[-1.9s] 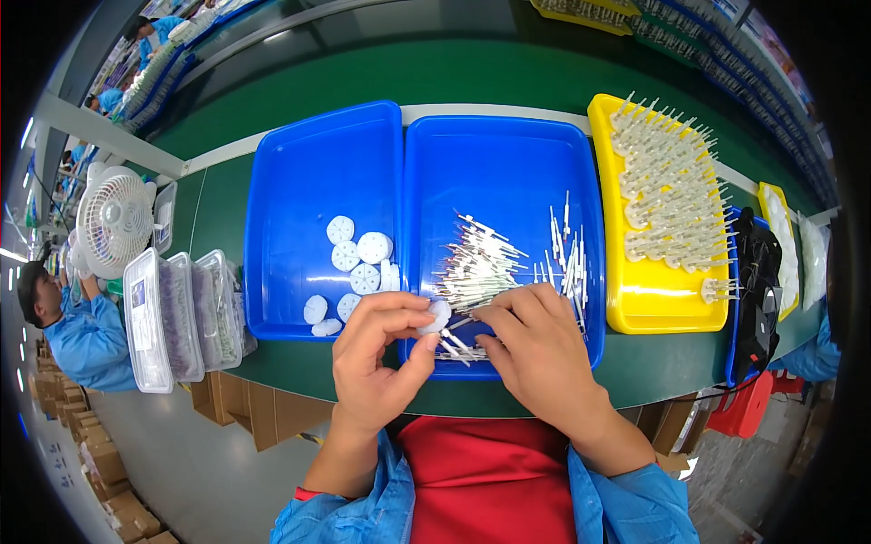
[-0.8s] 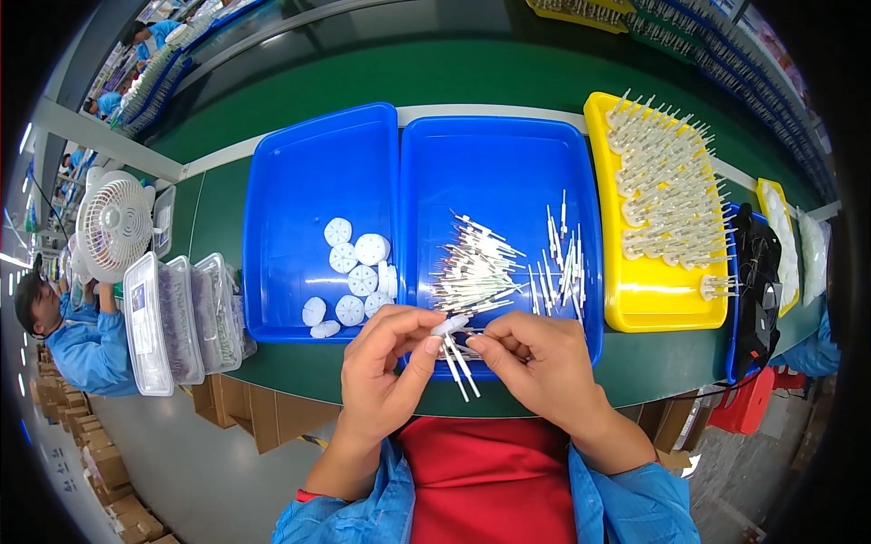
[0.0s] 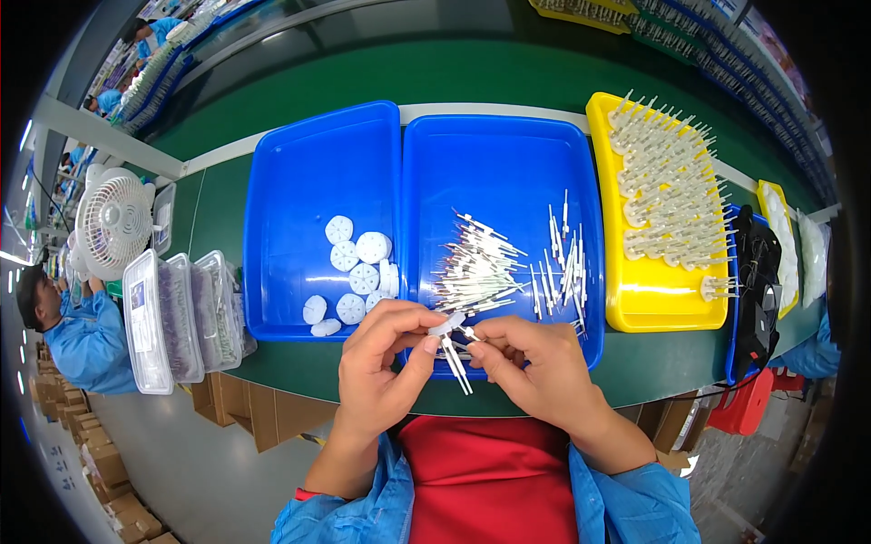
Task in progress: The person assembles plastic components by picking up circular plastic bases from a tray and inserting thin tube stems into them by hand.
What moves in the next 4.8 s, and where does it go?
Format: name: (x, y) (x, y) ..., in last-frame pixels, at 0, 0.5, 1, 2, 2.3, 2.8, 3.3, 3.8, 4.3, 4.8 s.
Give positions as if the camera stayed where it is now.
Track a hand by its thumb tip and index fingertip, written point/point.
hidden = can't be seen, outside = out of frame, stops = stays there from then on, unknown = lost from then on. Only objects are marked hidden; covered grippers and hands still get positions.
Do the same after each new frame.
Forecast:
white round plastic base: (448, 324) (450, 333) (449, 333) (426, 312) (416, 308) (436, 315) (444, 324) stops
thin white tube stem: hidden hidden hidden hidden (467, 328) (466, 330) (467, 335) (460, 344) (457, 348) (456, 350)
left hand: (434, 341)/(439, 316) (447, 345)/(440, 327) (445, 342)/(438, 329) (423, 334)/(418, 318) (401, 322)/(396, 304) (420, 330)/(421, 306) (436, 342)/(437, 320) (440, 343)/(433, 329) (443, 347)/(433, 325) (441, 352)/(448, 322)

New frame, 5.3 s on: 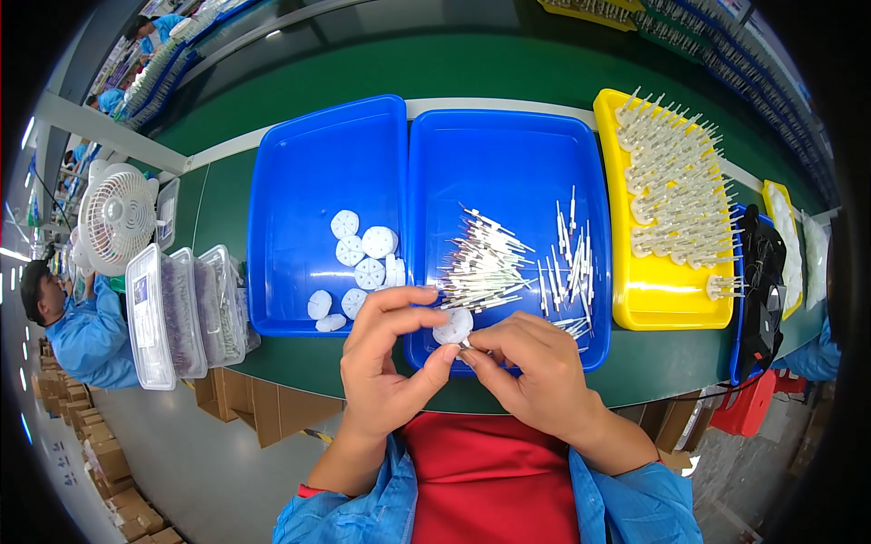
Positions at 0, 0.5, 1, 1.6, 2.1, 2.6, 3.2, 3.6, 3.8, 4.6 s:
white round plastic base: (453, 325) (433, 307) (446, 316) (452, 318) (458, 325) (460, 329) (461, 329) (462, 332) (462, 331) (536, 327)
thin white tube stem: hidden (487, 311) (480, 327) (479, 328) (476, 334) (473, 338) (475, 346) hidden hidden hidden
left hand: (451, 344)/(445, 320) (420, 320)/(424, 297) (426, 323)/(427, 295) (442, 335)/(444, 312) (462, 342)/(451, 319) (458, 339)/(448, 325) (462, 352)/(450, 330) (459, 352)/(462, 322) (461, 352)/(468, 324) (456, 348)/(441, 314)
right hand: (467, 360)/(475, 345) (500, 325)/(498, 308) (492, 337)/(497, 329) (493, 345)/(493, 330) (480, 349)/(491, 340) (477, 351)/(489, 346) (478, 354)/(485, 340) (476, 355)/(482, 340) (477, 356)/(482, 342) (546, 345)/(549, 315)

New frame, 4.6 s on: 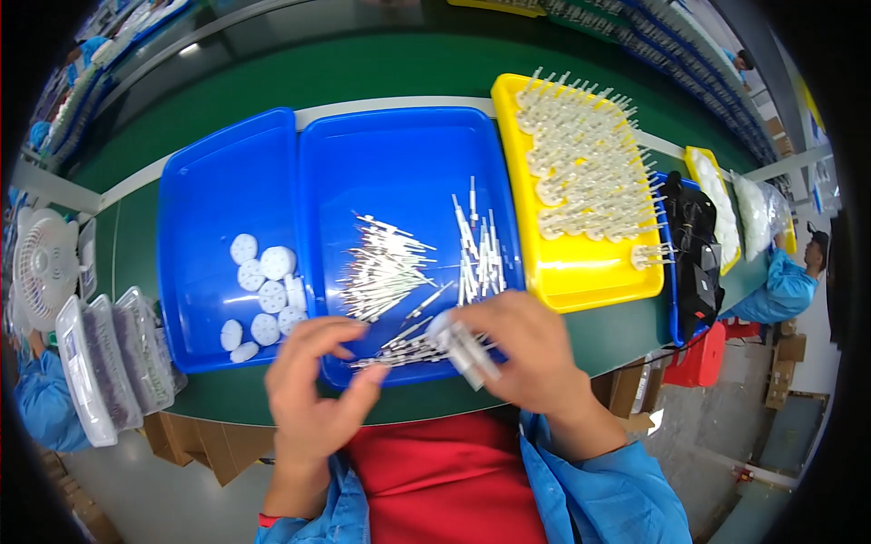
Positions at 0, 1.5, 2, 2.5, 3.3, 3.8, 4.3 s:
white round plastic base: (442, 330) (623, 256) stops
white round plastic base: (272, 296) (342, 325) (356, 327) (365, 330) (369, 334) (367, 340) (363, 333)
thin white tube stem: hidden (372, 333) (390, 336) (385, 341) (388, 350) (385, 355) (387, 365)
left hand: (370, 360)/(347, 328) (332, 337)/(316, 302) (348, 343)/(343, 319) (364, 350)/(352, 327) (373, 355)/(358, 329) (369, 360)/(364, 328) (360, 353)/(345, 336)
right hand: (464, 343)/(460, 313) (393, 347)/(396, 331) (409, 350)/(400, 334) (394, 358)/(395, 345) (393, 359)/(394, 345) (389, 363)/(391, 350) (399, 361)/(396, 343)

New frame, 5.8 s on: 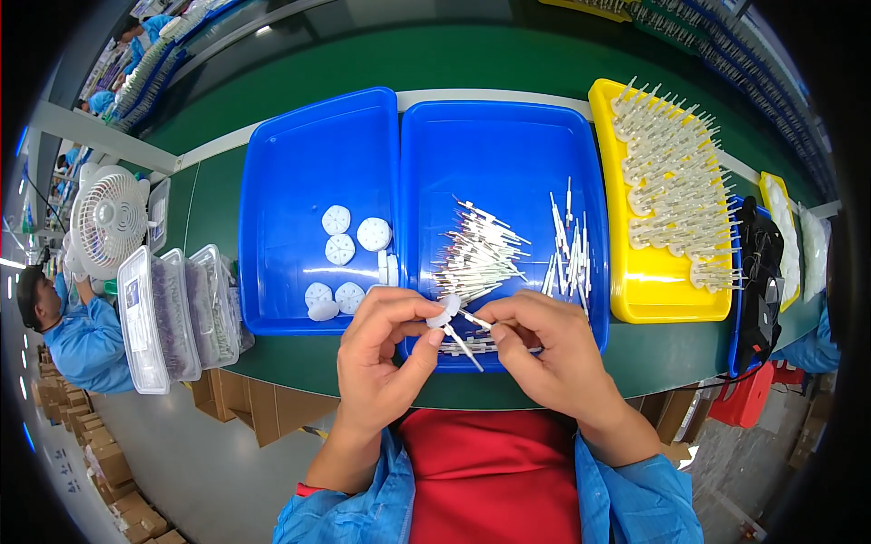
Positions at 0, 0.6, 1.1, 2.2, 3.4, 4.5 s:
white round plastic base: (444, 311) (453, 319) (456, 315) (451, 320) (428, 303) (449, 318)
thin white tube stem: (464, 348) (466, 369) hidden hidden hidden hidden
thin white tube stem: (479, 322) (465, 333) (467, 332) (463, 339) hidden hidden
thin white tube stem: hidden hidden hidden hidden (483, 312) (466, 331)
left hand: (432, 332)/(431, 304) (447, 335)/(438, 318) (454, 335)/(445, 317) (453, 339)/(443, 309) (408, 309)/(408, 275) (444, 332)/(437, 313)
right hand: (497, 334)/(485, 320) (469, 349)/(476, 344) (470, 343)/(477, 334) (468, 353)/(472, 336) (490, 326)/(498, 315) (467, 350)/(476, 343)

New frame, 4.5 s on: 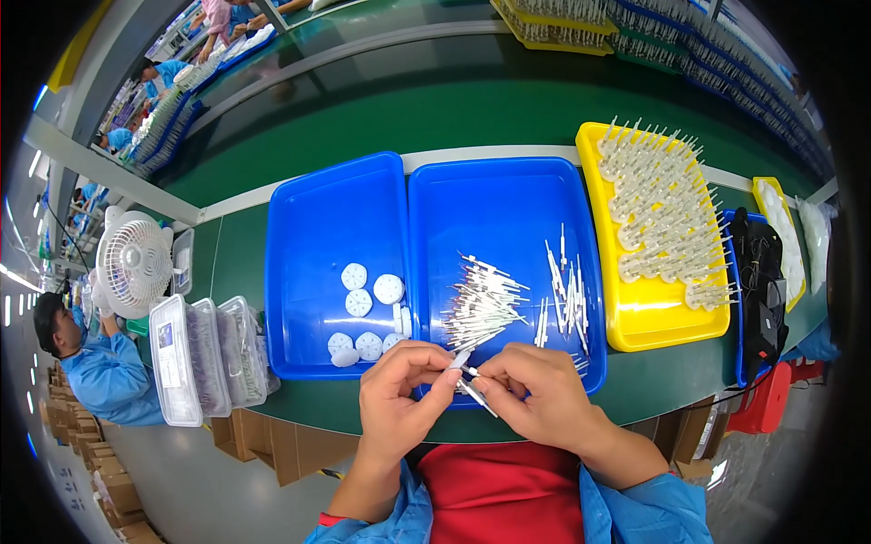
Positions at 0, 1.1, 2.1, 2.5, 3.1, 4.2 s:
left hand: (455, 373)/(447, 357) (456, 377)/(448, 353) (438, 367)/(431, 343) (441, 371)/(439, 344) (440, 369)/(438, 344) (456, 371)/(448, 356)
right hand: (476, 388)/(483, 381) (480, 389)/(482, 370) (481, 372)/(485, 358) (480, 375)/(490, 363) (478, 377)/(487, 367) (480, 383)/(485, 376)

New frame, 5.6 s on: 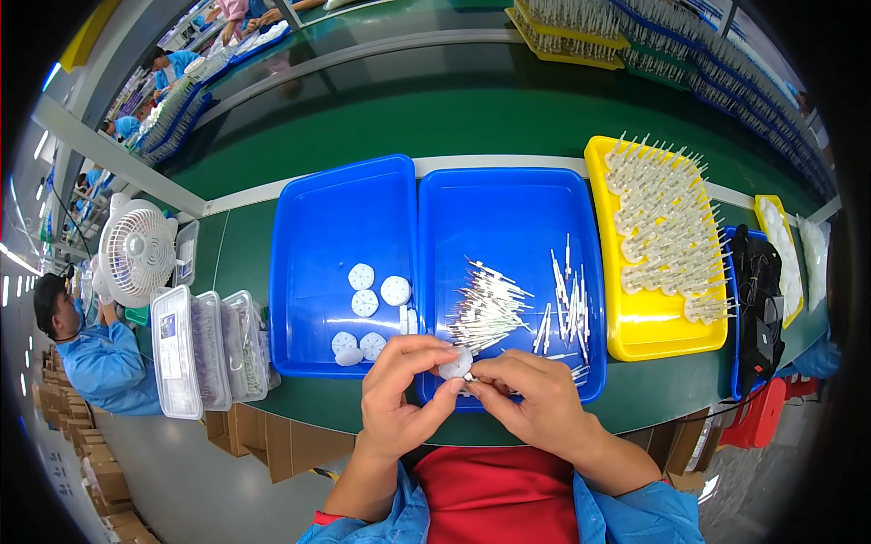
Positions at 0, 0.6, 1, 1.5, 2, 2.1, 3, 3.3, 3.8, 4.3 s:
white round plastic base: (456, 362) (458, 372) (465, 365) (435, 346) (438, 349) (441, 353) (441, 353) (446, 353) stops
left hand: (457, 381)/(450, 355) (464, 388)/(464, 359) (460, 386)/(452, 370) (418, 357)/(415, 343) (419, 356)/(418, 336) (422, 358)/(422, 339) (423, 360)/(423, 337) (428, 362)/(431, 339) (433, 364)/(436, 342) (435, 369)/(436, 348)
right hand: (473, 391)/(473, 373) (476, 401)/(478, 383) (470, 400)/(474, 381) (495, 360)/(495, 349) (498, 365)/(501, 353) (498, 365)/(501, 353) (499, 373)/(505, 364) (496, 370)/(497, 359) (490, 379)/(488, 363) (491, 384)/(489, 368)

